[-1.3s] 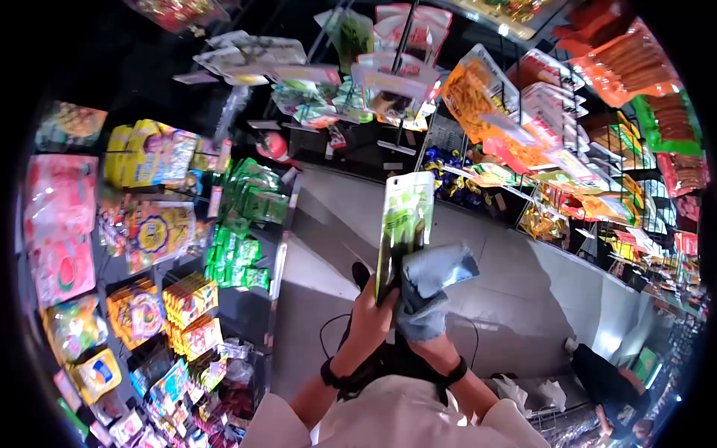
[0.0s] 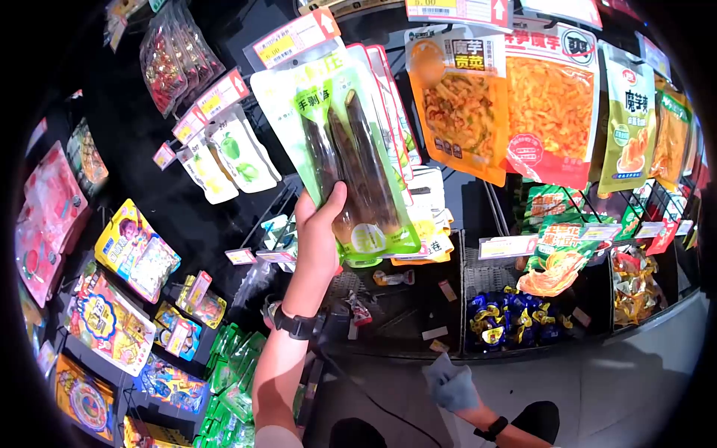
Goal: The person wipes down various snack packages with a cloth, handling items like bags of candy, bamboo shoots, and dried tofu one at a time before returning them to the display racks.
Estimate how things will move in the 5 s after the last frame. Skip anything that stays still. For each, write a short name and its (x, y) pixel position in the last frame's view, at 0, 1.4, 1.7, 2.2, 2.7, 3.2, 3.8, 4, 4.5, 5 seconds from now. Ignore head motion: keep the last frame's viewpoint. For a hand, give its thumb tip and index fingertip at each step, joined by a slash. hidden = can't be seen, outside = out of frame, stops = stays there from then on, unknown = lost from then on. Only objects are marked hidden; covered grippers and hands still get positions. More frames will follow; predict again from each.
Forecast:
blue-gray cleaning cloth: (450, 384) (448, 389) (448, 390) (453, 390) (472, 375) (539, 337) (565, 339) (570, 333) (565, 331) (564, 332)
light green bamboo shoot packet: (342, 157) (273, 179) (277, 182) (308, 174) (319, 175) stops
green and orange dried tofu bag: (557, 255) (557, 255) (557, 255) (557, 255) (557, 255) (557, 255) (561, 255) (551, 265) (563, 281) (574, 265)
left hand: (341, 178)/(345, 162) (260, 183)/(275, 179) (263, 184)/(278, 182) (288, 166)/(295, 166) (367, 277)/(351, 257) (522, 274)/(517, 257) (534, 273)/(532, 277) (519, 285)/(516, 284) (543, 311)/(540, 310) (552, 314)/(553, 306)
right hand: (442, 384)/(440, 375) (440, 398)/(436, 387) (441, 399)/(437, 388) (446, 401)/(444, 389) (471, 366)/(460, 367) (574, 330)/(550, 313) (595, 335)/(578, 314) (596, 332)/(580, 311) (587, 331)/(572, 312) (561, 310)/(567, 309)

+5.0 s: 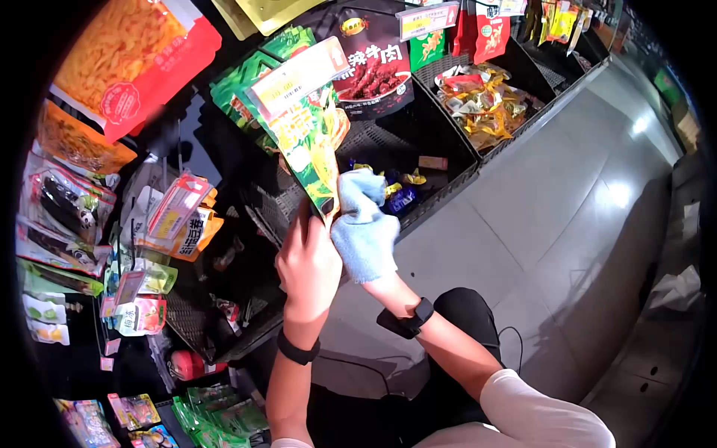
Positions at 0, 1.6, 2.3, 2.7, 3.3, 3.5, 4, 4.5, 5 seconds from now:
blue-gray cleaning cloth: (363, 227) (392, 212) (320, 279) (305, 285) (300, 288) (308, 311) (314, 332) (311, 341) (310, 327)
green and orange dried tofu bag: (307, 140) (290, 222) (259, 298) (267, 297) (291, 300) (275, 304) (246, 305) (259, 319) (236, 320)
left hand: (324, 219)/(319, 208) (299, 299)/(302, 284) (276, 335)/(279, 326) (269, 326)/(271, 315) (298, 320)/(303, 315) (288, 321)/(292, 316) (257, 330)/(258, 320) (266, 340)/(274, 335) (255, 341)/(256, 333)
right hand: (338, 203)/(345, 197) (368, 196)/(360, 179) (303, 274)/(297, 270) (297, 292)/(282, 270) (285, 292)/(276, 284) (292, 308)/(283, 307) (308, 317)/(301, 320) (305, 353)/(305, 346) (302, 324)/(303, 321)

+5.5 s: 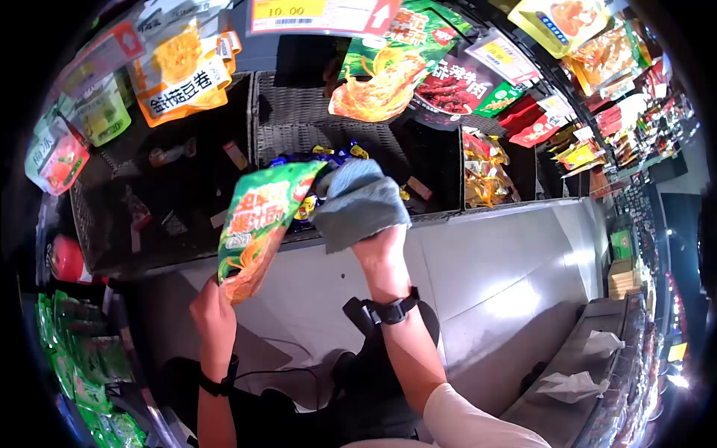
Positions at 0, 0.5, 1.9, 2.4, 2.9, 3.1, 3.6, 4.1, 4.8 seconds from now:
blue-gray cleaning cloth: (360, 205) (502, 114) (554, 134) (640, 419) hidden hidden hidden hidden hidden
green and orange dried tofu bag: (262, 224) (294, 212) (379, 78) (371, 84) (371, 84) (371, 84) (371, 84) hidden hidden
left hand: (219, 280)/(218, 273) (255, 267)/(257, 263) (371, 82)/(370, 85) unknown
right hand: (383, 182)/(363, 173) (543, 116)/(531, 91) (566, 140)/(544, 108) unknown

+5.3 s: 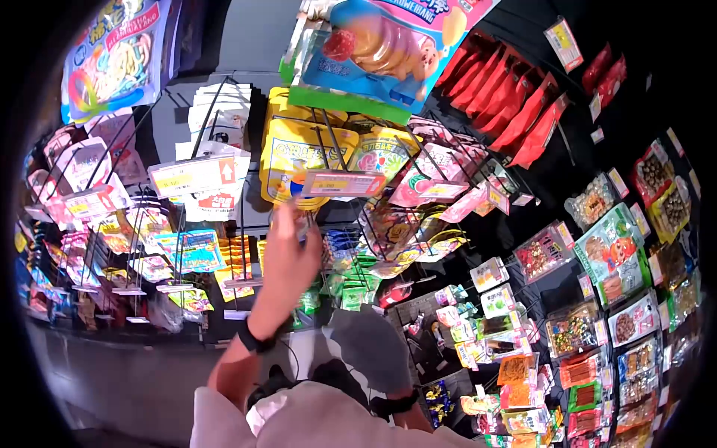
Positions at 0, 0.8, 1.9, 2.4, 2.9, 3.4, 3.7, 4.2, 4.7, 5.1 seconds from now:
blue-gray cleaning cloth: (371, 347) (383, 355) (422, 341) (396, 336) (415, 357) (407, 397) (463, 358) (359, 336) (424, 318) (423, 317)
yellow candy pouch with blue label: (306, 164) (291, 155) (347, 271) (384, 308) (340, 310) (361, 327) (347, 305) (329, 259) (336, 224) (337, 234)
left hand: (305, 212)/(293, 185) (310, 190)/(301, 179) (320, 291)/(320, 291) (353, 353)/(354, 336) (307, 340)/(314, 333) (328, 316)/(325, 324) (319, 308)/(319, 310) (293, 264)/(292, 272) (289, 237)/(288, 245) (294, 239)/(294, 246)
right hand: (354, 334)/(347, 331) (364, 337)/(362, 331) (406, 331)/(405, 307) (344, 345)/(355, 326) (385, 353)/(395, 320) (401, 365)/(411, 334) (431, 337)/(462, 314) (365, 318)/(383, 295) (413, 314)/(436, 297) (425, 312)/(449, 294)

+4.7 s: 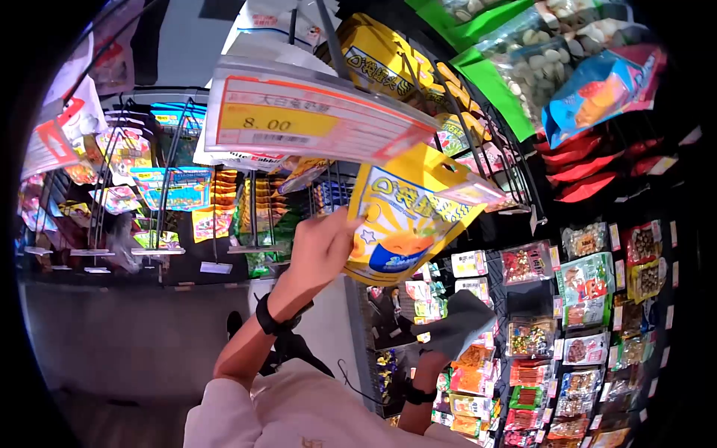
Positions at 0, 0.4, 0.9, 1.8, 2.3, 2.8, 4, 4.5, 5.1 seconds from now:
blue-gray cleaning cloth: (457, 323) (454, 320) (457, 326) (473, 260) (449, 289) (331, 389) hidden hidden hidden
yellow candy pouch with blue label: (411, 215) (403, 224) (425, 225) (406, 215) (384, 89) (375, 141) stops
left hand: (359, 222)/(352, 230) (362, 225)/(358, 231) (376, 246)/(369, 246) (363, 227)/(364, 218) (342, 166)/(335, 140) (336, 446)/(337, 436) unknown
right hand: (448, 317)/(470, 304) (459, 318)/(481, 304) (468, 313)/(474, 301) (468, 272)/(491, 254) (458, 320)/(467, 290) (349, 391)/(330, 371) unknown

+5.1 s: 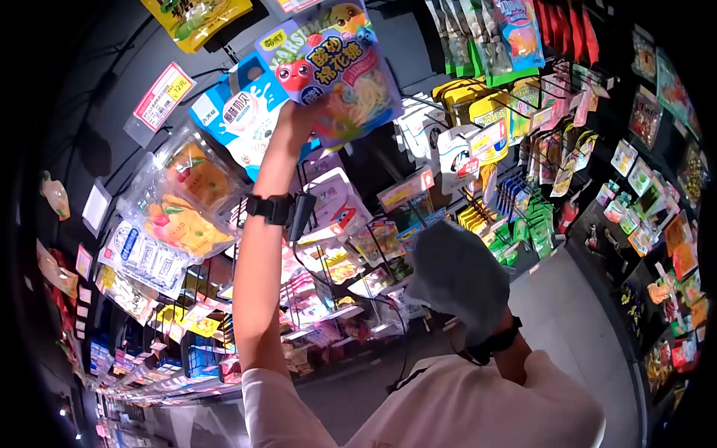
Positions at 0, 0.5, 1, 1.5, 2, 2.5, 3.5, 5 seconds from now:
blue-gray cleaning cloth: (459, 278) (496, 306) (500, 328) (557, 318) (491, 324) (419, 323) (504, 354) outside
purple marshmallow bag: (334, 74) (357, 80) (414, 97) (479, 227) (466, 310) (342, 335) (449, 345) (362, 86)
left hand: (328, 92)/(326, 98) (309, 64)/(315, 90) (274, 60)/(317, 55) (448, 262)/(449, 257) (448, 350)/(452, 339) (328, 365)/(337, 354) (435, 378)/(439, 373) (351, 140)/(360, 136)
right hand: (430, 280)/(422, 262) (476, 315)/(477, 291) (477, 321)/(480, 307) (521, 308)/(522, 285) (456, 333)/(462, 308) (415, 319)/(403, 309) (461, 331)/(452, 327) outside

